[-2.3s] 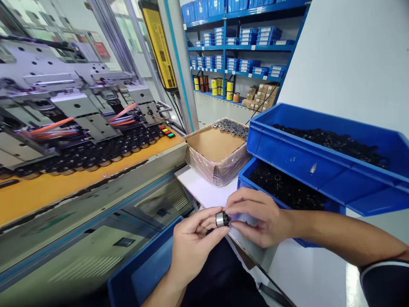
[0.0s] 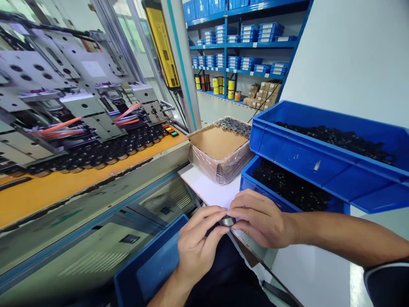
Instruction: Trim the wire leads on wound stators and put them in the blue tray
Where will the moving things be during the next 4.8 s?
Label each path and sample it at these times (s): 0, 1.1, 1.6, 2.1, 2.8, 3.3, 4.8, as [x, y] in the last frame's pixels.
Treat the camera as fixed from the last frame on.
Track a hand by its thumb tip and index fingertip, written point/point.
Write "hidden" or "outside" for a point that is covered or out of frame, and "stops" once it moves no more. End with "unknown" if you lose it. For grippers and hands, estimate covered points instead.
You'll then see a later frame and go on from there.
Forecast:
silver metal stator core: hidden hidden hidden [234, 134] [206, 221] [225, 221] [221, 229]
black plastic end cap: hidden hidden hidden hidden [230, 201] [232, 223] [227, 230]
left hand: [225, 224]/[230, 213] [137, 142]/[132, 138] [236, 136]/[234, 133] [237, 138]/[237, 133] [213, 231]/[210, 210] [236, 231]/[231, 210] [232, 239]/[228, 215]
right hand: [235, 226]/[226, 218] [271, 187]/[267, 195] [276, 182]/[271, 190] [278, 180]/[269, 186] [235, 198]/[228, 198] [237, 216]/[229, 217] [236, 239]/[226, 223]

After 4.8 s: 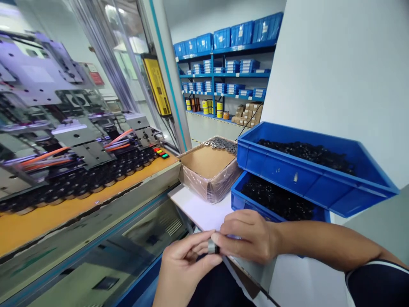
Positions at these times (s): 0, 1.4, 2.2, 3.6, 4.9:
silver metal stator core: [212, 246] [188, 250] [199, 238] [208, 249] [214, 248]
black plastic end cap: [217, 247] [183, 252] hidden hidden hidden
black plastic end cap: hidden hidden [227, 211] [215, 248] [213, 241]
left hand: [222, 256]/[217, 232] [199, 252]/[193, 240] [207, 246]/[203, 225] [223, 259]/[213, 233] [223, 253]/[214, 237]
right hand: [224, 254]/[216, 239] [281, 165]/[287, 164] [231, 201]/[225, 201] [222, 253]/[213, 243] [223, 248]/[216, 244]

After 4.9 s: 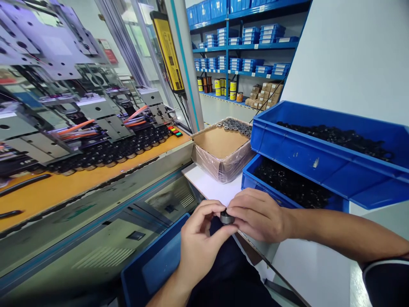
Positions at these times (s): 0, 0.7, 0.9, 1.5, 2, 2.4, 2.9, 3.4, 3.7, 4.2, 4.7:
silver metal stator core: [226, 219] [228, 224] [205, 206] hidden hidden hidden hidden hidden hidden hidden hidden
black plastic end cap: [226, 213] [228, 220] [203, 202] hidden hidden hidden hidden hidden hidden hidden hidden
black-handled wire cutters: [14, 190] [14, 190] [14, 190] [14, 190] [14, 190] [14, 190] [14, 190] outside outside outside outside
left hand: [234, 225]/[226, 210] [231, 228]/[233, 218] [203, 208]/[203, 200] [99, 168]/[92, 163] outside outside outside outside outside unknown
right hand: [235, 220]/[229, 216] [237, 222]/[229, 221] [229, 219]/[223, 205] [238, 217]/[224, 215] unknown

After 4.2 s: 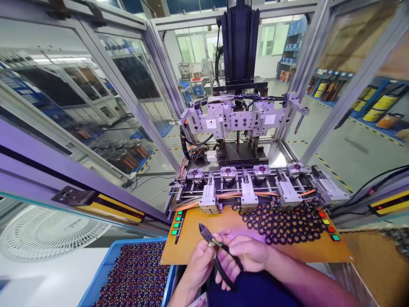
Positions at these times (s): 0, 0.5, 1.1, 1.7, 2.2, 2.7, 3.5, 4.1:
black-handled wire cutters: [217, 247] [225, 202] [203, 167] [202, 169] [196, 169] [239, 159] [239, 165] [279, 158]
left hand: [212, 247]/[221, 241] [208, 237]/[208, 233] [207, 241]/[206, 236] [207, 241]/[207, 237] [207, 241]/[207, 237] [202, 241]/[205, 243] [206, 237]/[204, 238] [207, 238]/[203, 237]
right hand: [226, 250]/[217, 264] [229, 206]/[221, 212] [191, 167]/[195, 169] [189, 171]/[193, 173] [188, 168]/[189, 170] [226, 163]/[231, 160] [227, 168]/[233, 168] [264, 163]/[271, 164]

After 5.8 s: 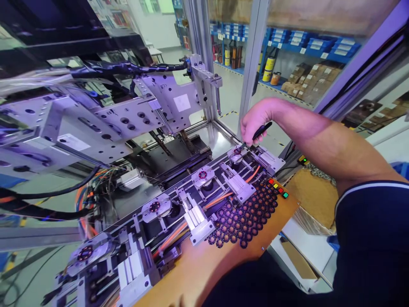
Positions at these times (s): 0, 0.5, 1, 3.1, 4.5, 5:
black-handled wire cutters: [259, 133] [256, 135] [203, 296] [200, 269] stops
copper-wound stator: [85, 253] [85, 253] [85, 253] outside outside outside
copper-wound stator: [155, 206] [155, 206] [155, 206] [146, 214] [175, 303] [175, 303]
right hand: [245, 150]/[253, 144] [243, 152]/[251, 146] outside/[196, 298] [132, 227]/[138, 219] [234, 158]/[234, 153] [235, 154]/[236, 150]

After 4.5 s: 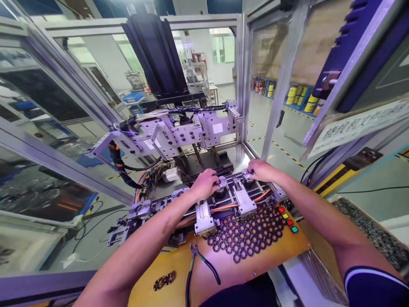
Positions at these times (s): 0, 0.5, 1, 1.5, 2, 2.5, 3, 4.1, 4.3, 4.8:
copper-wound stator: [219, 181] [218, 183] outside [155, 300] stops
copper-wound stator: [249, 173] [250, 172] [184, 292] [166, 294] stops
unwound stator with black caps: hidden hidden hidden hidden [195, 277] [166, 302] [134, 207] [140, 209] stops
left hand: [220, 187]/[219, 182] [220, 188]/[218, 185] outside outside [181, 304]/[182, 282] outside/[167, 295] [145, 300]/[137, 290] [150, 296]/[144, 286] [149, 295]/[145, 286] [137, 306]/[133, 294]
right hand: [247, 176]/[248, 172] [247, 172]/[249, 170] [181, 302]/[183, 302] [218, 259]/[217, 258] [199, 280]/[196, 282] outside [134, 210]/[133, 214] [145, 210]/[142, 214] [146, 210]/[137, 215] [229, 257]/[226, 256]

